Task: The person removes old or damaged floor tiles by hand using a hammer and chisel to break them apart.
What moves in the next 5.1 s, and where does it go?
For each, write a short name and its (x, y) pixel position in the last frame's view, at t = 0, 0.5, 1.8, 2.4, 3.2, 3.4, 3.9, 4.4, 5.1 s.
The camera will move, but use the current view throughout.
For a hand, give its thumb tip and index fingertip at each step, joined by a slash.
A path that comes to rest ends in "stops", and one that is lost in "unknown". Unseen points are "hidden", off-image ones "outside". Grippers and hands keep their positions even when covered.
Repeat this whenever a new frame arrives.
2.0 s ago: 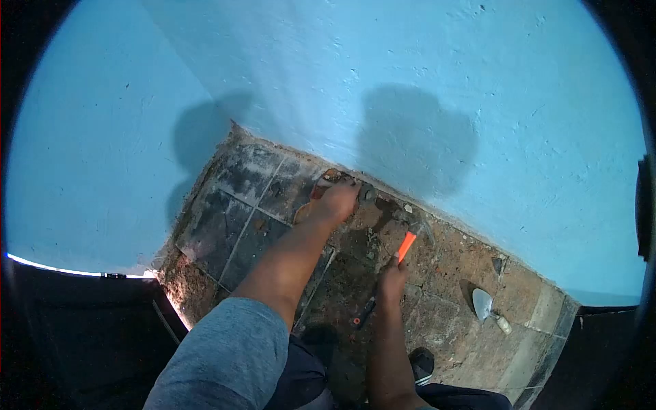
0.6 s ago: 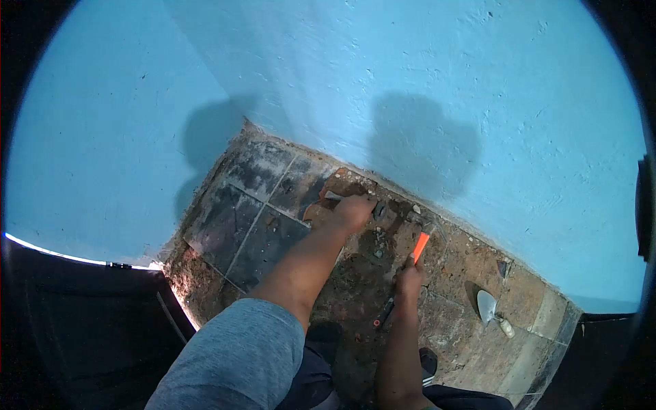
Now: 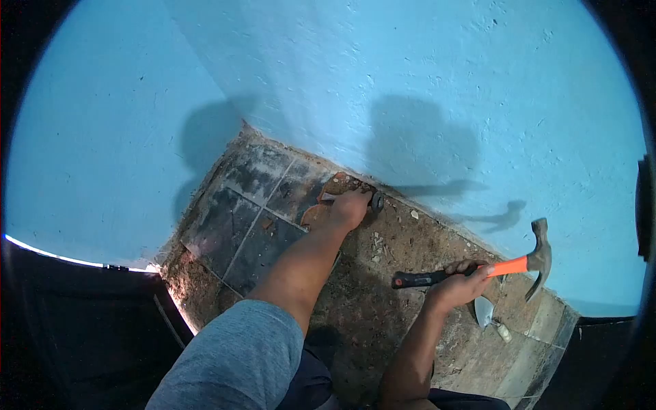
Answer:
claw hammer with orange and black handle: (488, 270) (399, 267) (402, 267) (423, 269) (489, 284) (436, 283) (404, 270) (438, 277) (377, 275)
steel chisel with round hand guard: (352, 199) (350, 202) (351, 212) (355, 235) (348, 216) (349, 214) (349, 228) (335, 224) (333, 223)
left hand: (361, 205)/(364, 197) (356, 210)/(368, 195) (362, 219)/(364, 216) (357, 250)/(372, 237) (356, 222)/(366, 211) (355, 219)/(364, 207) (349, 242)/(364, 227) (337, 235)/(351, 216) (338, 236)/(348, 220)
right hand: (493, 267)/(477, 266) (400, 261)/(392, 269) (404, 260)/(395, 268) (426, 263)/(416, 273) (500, 281)/(482, 278) (438, 278)/(429, 275) (405, 263)/(394, 271) (443, 270)/(431, 277) (374, 269)/(368, 277)

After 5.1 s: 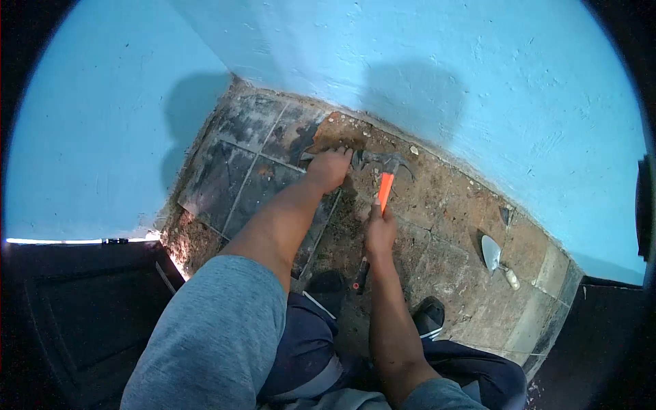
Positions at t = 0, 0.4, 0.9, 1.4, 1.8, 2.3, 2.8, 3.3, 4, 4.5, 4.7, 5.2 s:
claw hammer with orange and black handle: (380, 209) (422, 202) (476, 201) (377, 210) (396, 202) (420, 200) (413, 204) (399, 219) (403, 216) (454, 202) (392, 203) (394, 215)
steel chisel with round hand guard: (331, 158) (340, 169) (332, 160) (331, 156) (333, 165) (368, 171) (335, 169) (336, 166) (333, 157) (334, 159) (334, 161) (334, 167)
left hand: (336, 171)/(346, 154) (346, 177)/(356, 162) (338, 171)/(346, 148) (340, 162)/(342, 150) (341, 176)/(352, 155) (382, 175)/(376, 160) (352, 179)/(355, 156) (348, 180)/(358, 151) (349, 162)/(345, 154) (347, 162)/(346, 159) (350, 165)/(348, 164) (346, 179)/(349, 167)
right hand: (377, 201)/(371, 212) (424, 192)/(413, 205) (482, 194)/(466, 203) (373, 201)/(371, 214) (396, 193)/(387, 206) (422, 191)/(413, 205) (416, 195)/(405, 207) (401, 211)/(393, 215) (403, 208)/(399, 209) (455, 194)/(450, 193) (389, 195)/(389, 201) (397, 207)/(391, 207)

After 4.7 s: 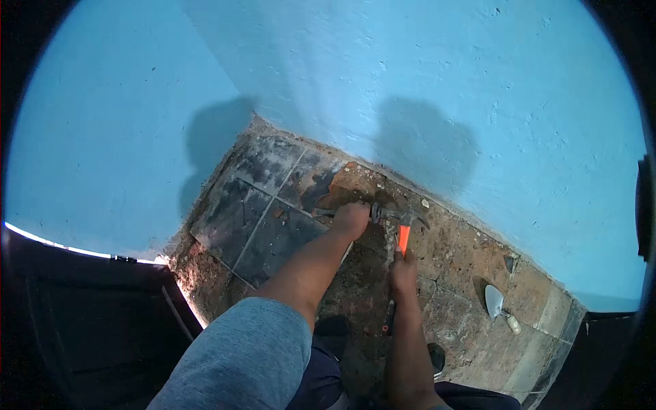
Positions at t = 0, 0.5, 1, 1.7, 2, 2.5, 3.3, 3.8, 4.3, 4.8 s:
claw hammer with orange and black handle: (401, 255) (402, 267) (402, 268) (454, 271) (392, 270) (420, 269) (456, 272) (396, 267) (446, 267) (484, 267)
steel chisel with round hand guard: (348, 212) (347, 218) (346, 215) (347, 209) (348, 213) (347, 230) (357, 208) (359, 206) (356, 223) (347, 209)
left hand: (363, 218)/(362, 216) (358, 231)/(362, 219) (358, 226)/(359, 224) (355, 220)/(361, 207) (359, 225)/(363, 215) (360, 242)/(369, 232) (362, 222)/(376, 207) (370, 216)/(376, 206) (363, 237)/(374, 223) (357, 216)/(360, 209)
right hand: (399, 248)/(398, 253) (406, 260)/(400, 259) (404, 258)/(400, 258) (455, 262)/(453, 259) (393, 258)/(385, 260) (427, 255)/(419, 262) (472, 260)/(458, 263) (399, 255)/(388, 262) (456, 255)/(444, 263) (502, 258)/(486, 258)

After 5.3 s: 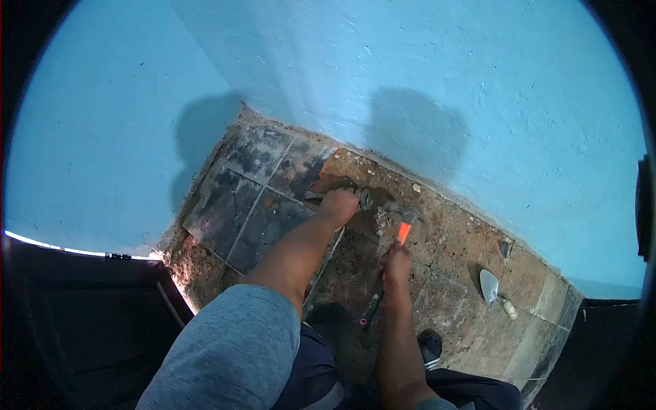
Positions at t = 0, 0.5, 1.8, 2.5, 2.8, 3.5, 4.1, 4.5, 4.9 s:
claw hammer with orange and black handle: (396, 251) (430, 249) (408, 247) (417, 241) (417, 240) (421, 247) (416, 249) (443, 249) (443, 244)
steel chisel with round hand guard: (338, 197) (362, 204) (351, 179) (345, 181) (344, 177) (351, 177) (354, 170) stops
left hand: (351, 203)/(352, 196) (369, 221)/(381, 210) (355, 194)/(367, 182) (347, 202)/(360, 187) (341, 188)/(348, 176) (350, 199)/(366, 186) (359, 193)/(368, 171) (355, 189)/(364, 170) (353, 186)/(363, 168)
right hand: (400, 237)/(390, 250) (440, 235)/(428, 245) (416, 234)/(404, 243) (428, 229)/(416, 237) (428, 228)/(416, 237) (428, 234)/(419, 241) (425, 232)/(419, 235) (453, 239)/(443, 241) (451, 238)/(444, 235)

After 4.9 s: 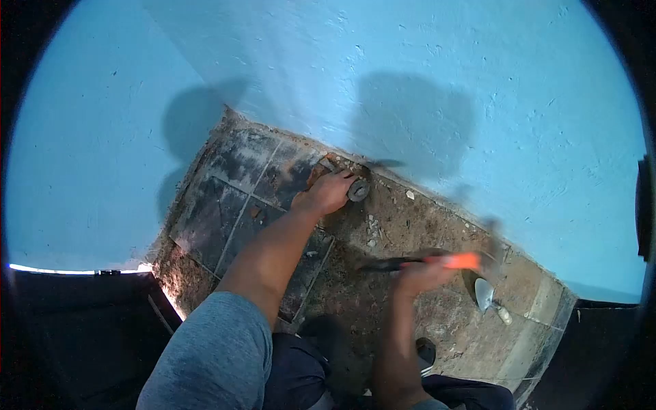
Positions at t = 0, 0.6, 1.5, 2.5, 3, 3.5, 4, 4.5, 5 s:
claw hammer with orange and black handle: (439, 262) (454, 254) (405, 254) (380, 270) (431, 254) (384, 247) (407, 258) (424, 253) (436, 263)
steel chisel with round hand guard: (341, 176) (340, 173) (344, 176) (350, 196) (340, 184) (343, 180) (335, 192) (347, 226) (342, 197)
left hand: (343, 197)/(353, 176) (345, 189)/(353, 171) (345, 197)/(356, 175) (348, 215)/(362, 198) (345, 199)/(353, 179) (349, 188)/(353, 175) (335, 210)/(348, 196) (357, 242)/(363, 234) (350, 210)/(360, 194)
right hand: (447, 258)/(440, 252) (464, 249)/(449, 249) (410, 241)/(404, 247) (383, 256)/(376, 262) (444, 242)/(434, 246) (386, 232)/(381, 239) (414, 243)/(404, 253) (430, 239)/(420, 247) (446, 248)/(436, 256)

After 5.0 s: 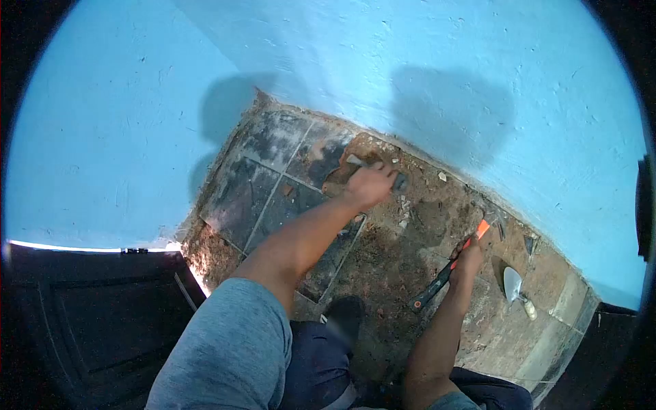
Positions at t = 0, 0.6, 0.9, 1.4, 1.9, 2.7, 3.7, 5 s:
claw hammer with orange and black handle: (466, 247) (505, 245) (415, 237) (429, 238) (465, 256) (392, 230) (376, 227) (428, 248)
steel chisel with round hand guard: (374, 171) (375, 164) (371, 170) (372, 168) (372, 171) (368, 189) (368, 189) (295, 212)
left hand: (382, 188)/(392, 172) (387, 174)/(391, 167) (384, 183)/(387, 177) (386, 181)/(388, 175) (382, 189)/(391, 172) (495, 336)/(509, 330) (472, 314)/(490, 304) (308, 225)/(286, 206)
right hand: (477, 232)/(467, 240) (523, 235)/(507, 235) (421, 221)/(411, 231) (440, 222)/(432, 230) (483, 244)/(474, 246) (383, 221)/(382, 224) (368, 224)/(371, 224) (425, 236)/(423, 238)

